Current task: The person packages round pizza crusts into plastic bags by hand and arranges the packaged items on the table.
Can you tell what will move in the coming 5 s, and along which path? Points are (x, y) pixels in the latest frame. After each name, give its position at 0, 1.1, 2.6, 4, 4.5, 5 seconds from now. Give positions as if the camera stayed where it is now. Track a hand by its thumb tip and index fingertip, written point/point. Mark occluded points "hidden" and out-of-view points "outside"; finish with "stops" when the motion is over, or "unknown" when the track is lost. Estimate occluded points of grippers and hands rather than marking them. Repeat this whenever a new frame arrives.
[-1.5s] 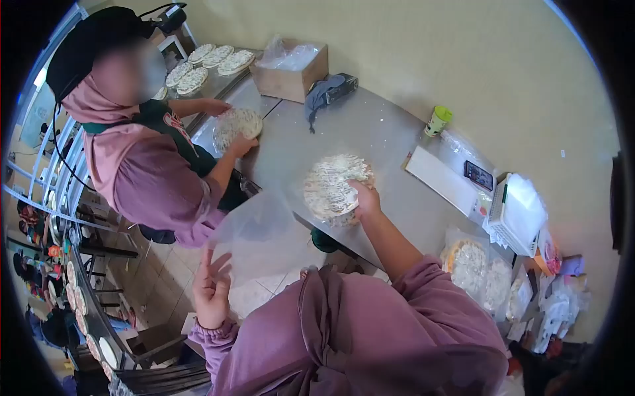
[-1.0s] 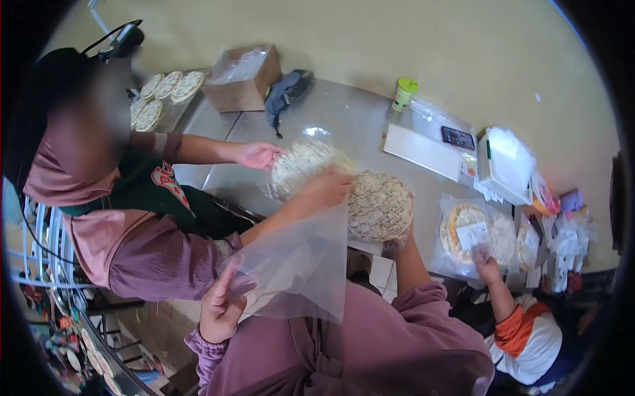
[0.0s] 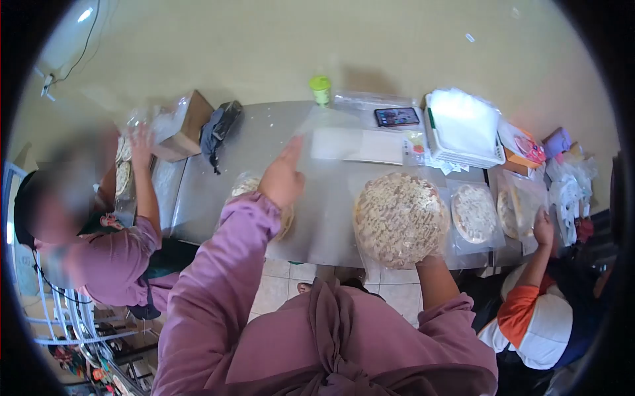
round cheese-topped pizza: hidden (390, 209) (444, 202) hidden hidden hidden
clear plastic bag: (332, 153) (389, 188) (442, 205) hidden hidden hidden
clear plastic bag: hidden hidden hidden hidden (264, 220) (226, 243)
left hand: (292, 172)/(298, 135) (345, 198)/(358, 183) (350, 271)/(346, 267) (329, 249)/(330, 247) (262, 247)/(263, 224) (199, 274)/(202, 273)

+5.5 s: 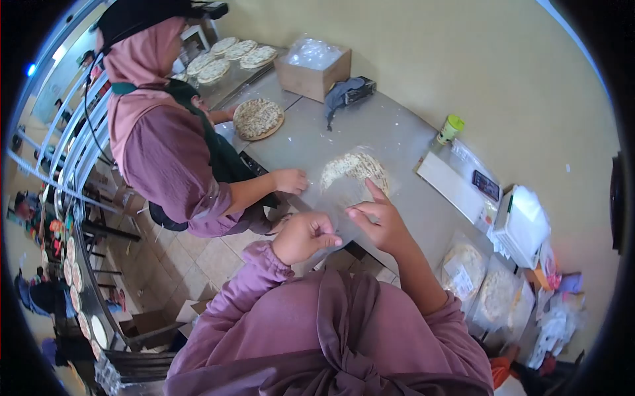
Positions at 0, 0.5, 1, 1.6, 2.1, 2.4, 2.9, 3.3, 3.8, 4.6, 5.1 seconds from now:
round cheese-topped pizza: (354, 178) (354, 178) (354, 178) (352, 179) (452, 222) (465, 257) (461, 253) (458, 250) (455, 246) (437, 239) (501, 292)
clear plastic bag: (337, 218) (311, 228) (293, 238) (291, 235) (317, 201) (423, 165) (460, 204) (460, 205) (453, 238) (432, 239) (498, 293)
left hand: (339, 241)/(326, 238) (314, 247)/(316, 231) (264, 261)/(277, 240) (250, 254)/(269, 228) (272, 230)/(292, 197) (393, 192)/(421, 165) (450, 202)/(468, 191) (443, 215)/(462, 214) (434, 236)/(433, 232) (424, 285)/(422, 282) (429, 299)/(429, 297)
right hand: (361, 214)/(359, 205) (340, 238)/(333, 214) (367, 210)/(375, 203) (365, 184)/(368, 177) (475, 227)/(463, 208) (489, 262)/(480, 240) unknown

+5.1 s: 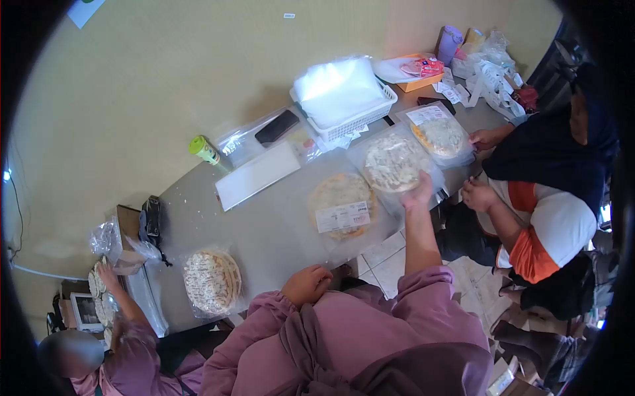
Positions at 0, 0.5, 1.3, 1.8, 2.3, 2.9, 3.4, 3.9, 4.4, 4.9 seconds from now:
round cheese-topped pizza: (209, 282) (209, 282) (209, 282) (209, 282) (209, 282) (209, 282) (209, 282) (209, 282) (207, 282) (221, 255)
clear plastic bag: hidden hidden hidden (251, 274) (265, 252) (204, 319) (191, 338) (190, 336) (197, 357) (185, 351)
left hand: (328, 282)/(329, 278) (326, 264)/(327, 262) (292, 276)/(291, 268) (242, 271)/(235, 254) (230, 281)/(236, 279) (228, 319)/(220, 326) (191, 349)/(182, 343) (207, 379)/(193, 361) (196, 386)/(185, 372) (177, 377)/(157, 359)
right hand: (422, 170)/(410, 159) (425, 136)/(444, 120) (314, 122)/(316, 123) (273, 272)/(266, 273) (295, 197)/(292, 178) (197, 307)/(201, 298) (178, 312)/(177, 307) (206, 280)/(209, 272) (207, 279)/(210, 269) (231, 235)/(221, 234)

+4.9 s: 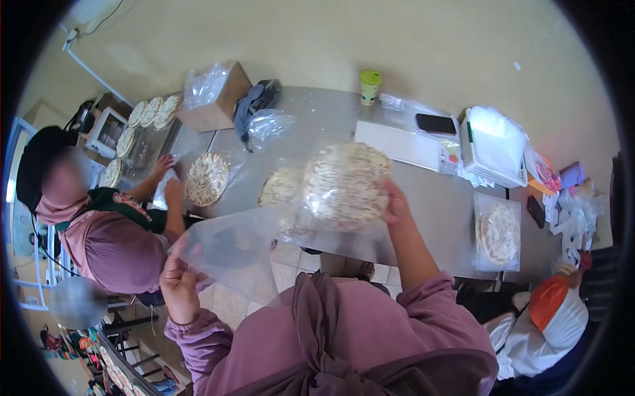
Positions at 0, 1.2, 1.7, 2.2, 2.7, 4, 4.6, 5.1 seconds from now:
round cheese-topped pizza: (346, 186) (415, 227) (425, 217) (413, 218) (393, 217) (503, 234) stops
clear plastic bag: (233, 252) (426, 199) (427, 209) (407, 217) (390, 217) (502, 237) stops
left hand: (194, 274)/(188, 239) (397, 179)/(420, 168) (399, 203)/(406, 195) (398, 241)/(390, 241) (402, 266)/(398, 263) (443, 263)/(440, 261) (414, 245)/(411, 242) (391, 243)/(394, 225)
right hand: (383, 180)/(364, 170) (443, 217)/(431, 203) (458, 215)/(442, 196) (450, 218)/(433, 202) (409, 224)/(399, 216) (544, 259)/(545, 258) (477, 153)/(476, 152) (459, 180)/(458, 175)

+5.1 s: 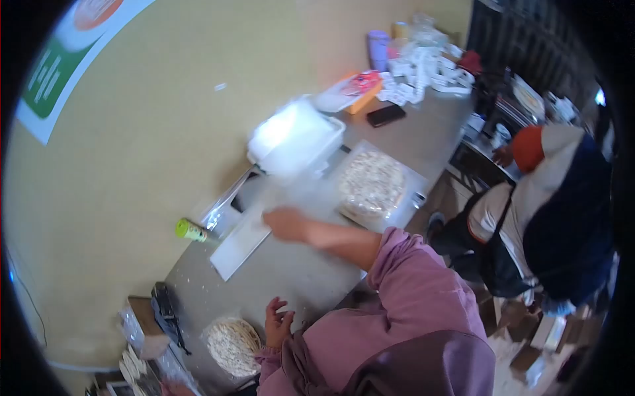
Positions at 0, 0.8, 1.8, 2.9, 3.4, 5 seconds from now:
clear plastic bag: (303, 198) (328, 354) (326, 379) (315, 352) (292, 372) (258, 237)
left hand: (295, 315)/(285, 301) (312, 361)/(321, 343) (327, 377)/(310, 377) (295, 380)/(294, 366) outside/(279, 394) (237, 272)/(235, 250)
right hand: (275, 228)/(273, 225) (314, 390)/(325, 384) (332, 388)/(329, 377) (313, 359)/(295, 346) (248, 344)/(250, 332) unknown

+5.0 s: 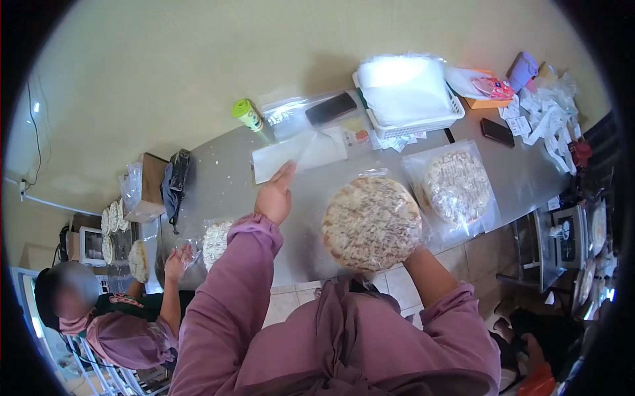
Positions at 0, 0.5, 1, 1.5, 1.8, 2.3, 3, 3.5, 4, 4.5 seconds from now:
round cheese-topped pizza: hidden hidden hidden (325, 231) (312, 246) (327, 236) (388, 214) (382, 210) stops
clear plastic bag: (322, 163) (329, 180) (335, 208) (323, 230) (312, 245) (330, 236) (390, 220) (384, 218) stops
clear plastic bag: hidden hidden hidden hidden hidden hidden hidden (403, 84) (397, 91) (304, 260)
left hand: (281, 189)/(293, 165) (285, 207)/(308, 187) (288, 221)/(290, 211) (321, 268)/(318, 268) (310, 290)/(308, 288) (329, 301)/(327, 297) (357, 264)/(358, 246) (331, 263)/(329, 252) (321, 263)/(321, 250) (279, 267)/(278, 240)

